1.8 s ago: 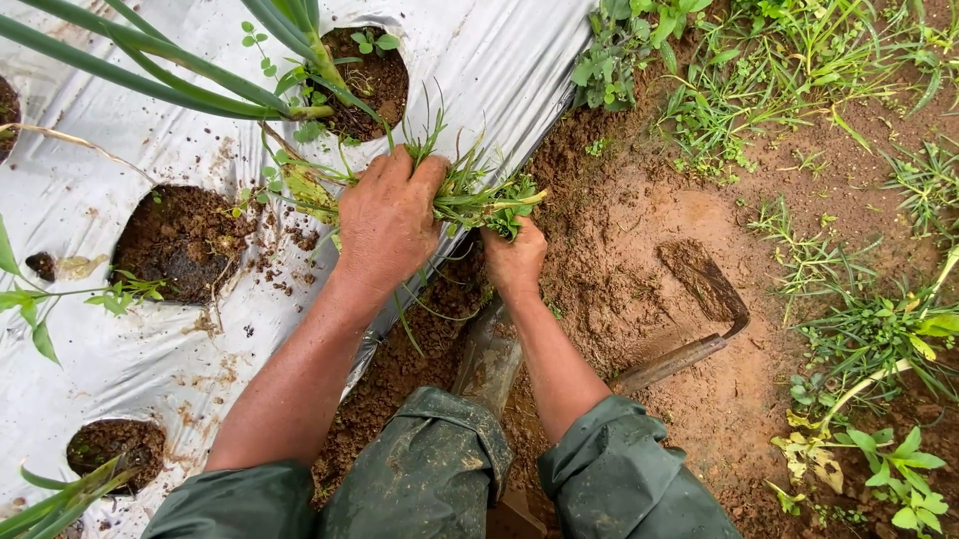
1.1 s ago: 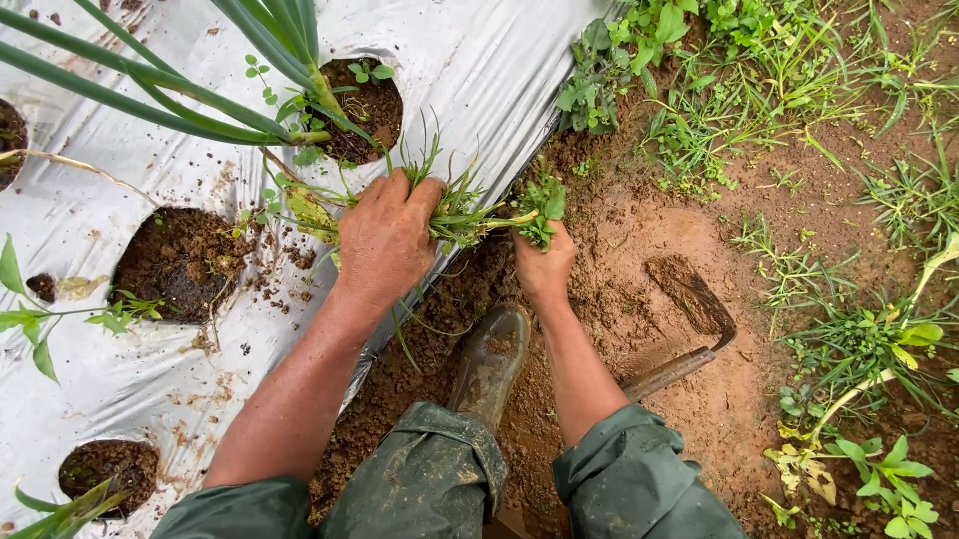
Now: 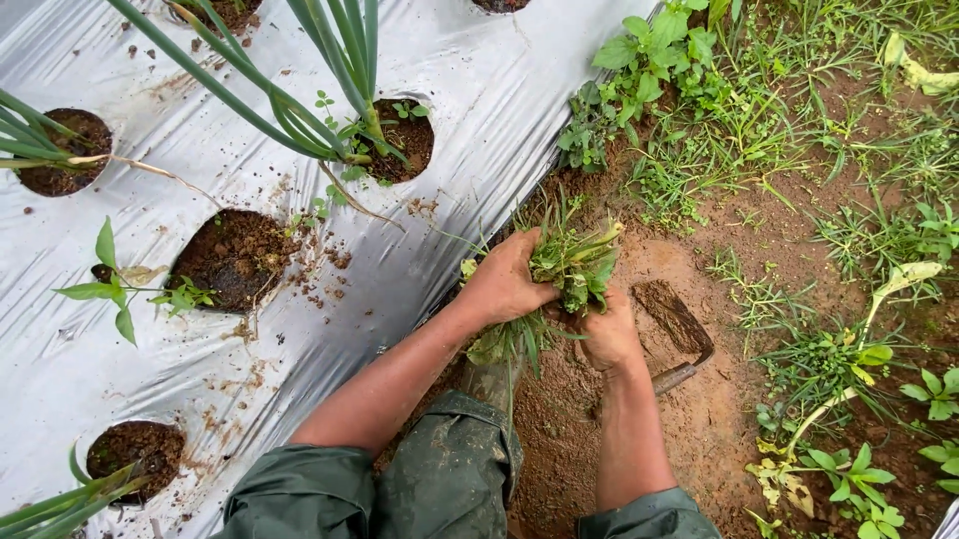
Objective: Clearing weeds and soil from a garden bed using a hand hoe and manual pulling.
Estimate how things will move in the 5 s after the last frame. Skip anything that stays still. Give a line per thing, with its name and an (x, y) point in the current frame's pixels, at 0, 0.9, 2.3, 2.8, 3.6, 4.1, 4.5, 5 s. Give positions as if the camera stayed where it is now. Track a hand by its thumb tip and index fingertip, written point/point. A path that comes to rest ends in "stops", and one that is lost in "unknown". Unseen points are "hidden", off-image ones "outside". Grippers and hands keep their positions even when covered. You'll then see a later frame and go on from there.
large bunch of leafy weeds and grass: (563, 269) (462, 339) outside outside hidden hidden hidden hidden
small bunch of thin weed sprigs: (327, 201) (327, 201) (327, 201) (327, 201) (327, 201) (327, 201) (327, 201) (327, 177)
left hand: (562, 289)/(547, 241) (478, 407)/(441, 279) outside outside (261, 466)/(271, 454) (337, 233)/(311, 199) (360, 184)/(353, 187) (324, 196)/(323, 171)
right hand: (557, 303)/(558, 286) (485, 400)/(468, 369) outside outside (321, 367)/(334, 353) (418, 270)/(422, 264) (415, 212)/(419, 202) (355, 168)/(371, 176)

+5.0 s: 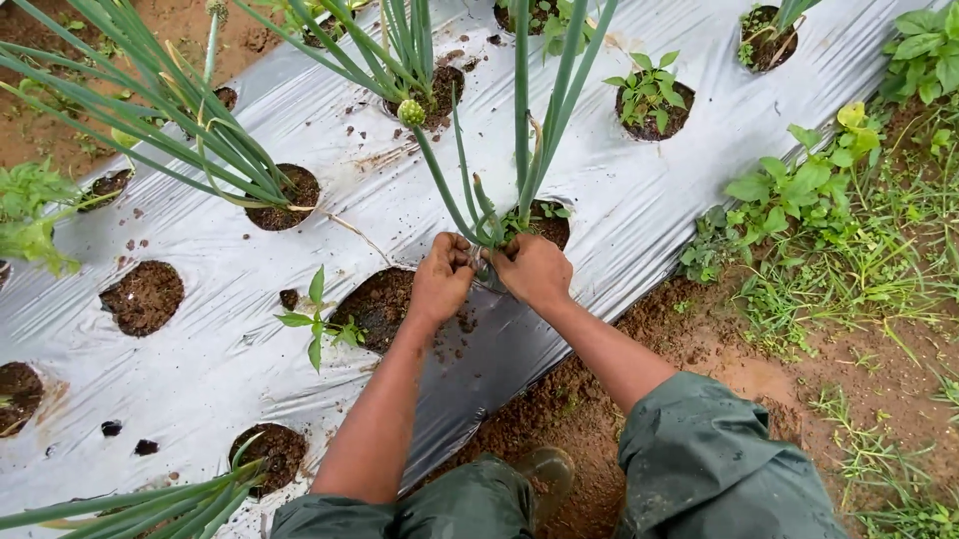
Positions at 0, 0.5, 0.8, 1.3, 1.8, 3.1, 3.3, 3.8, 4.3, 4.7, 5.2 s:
small bunch of thin weed sprigs: (479, 260) (480, 245) (479, 235) (473, 194) (489, 199) (468, 182) (473, 201) (424, 256) (464, 335) (432, 352) (359, 483)
left hand: (466, 270)/(468, 249) (487, 256)/(483, 229) (488, 266)/(486, 227) (487, 261)/(487, 220) (496, 220)/(514, 216) (501, 195)/(481, 214) (492, 211)/(474, 218) (441, 271)/(443, 287) (465, 363)/(471, 382) (441, 376)/(449, 369) outside/(354, 520)
right hand: (498, 253)/(507, 259) (541, 289)/(552, 290) (630, 195)/(638, 196) (561, 213)/(556, 216) (563, 240)/(559, 234) (556, 243)/(558, 240) (553, 244)/(557, 240) (565, 300)/(556, 291) (494, 363)/(488, 354) (447, 414)/(428, 398) (348, 516)/(343, 499)

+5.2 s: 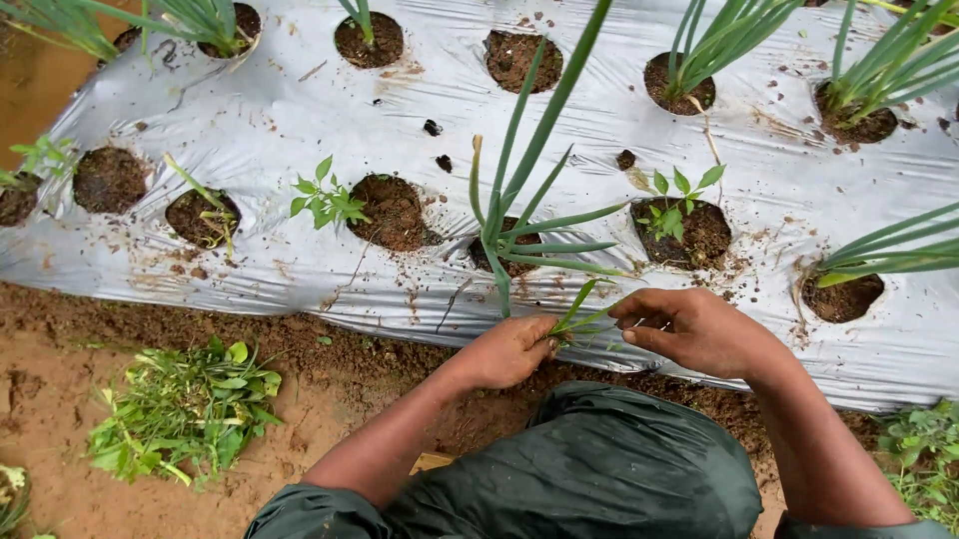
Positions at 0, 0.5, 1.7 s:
small bunch of thin weed sprigs: (572, 319) (245, 373) hidden
left hand: (551, 344)/(563, 338) (258, 397)/(270, 393) (472, 398)/(475, 392)
right hand: (629, 334)/(615, 320) (662, 300)/(660, 296) (872, 456)/(834, 382)

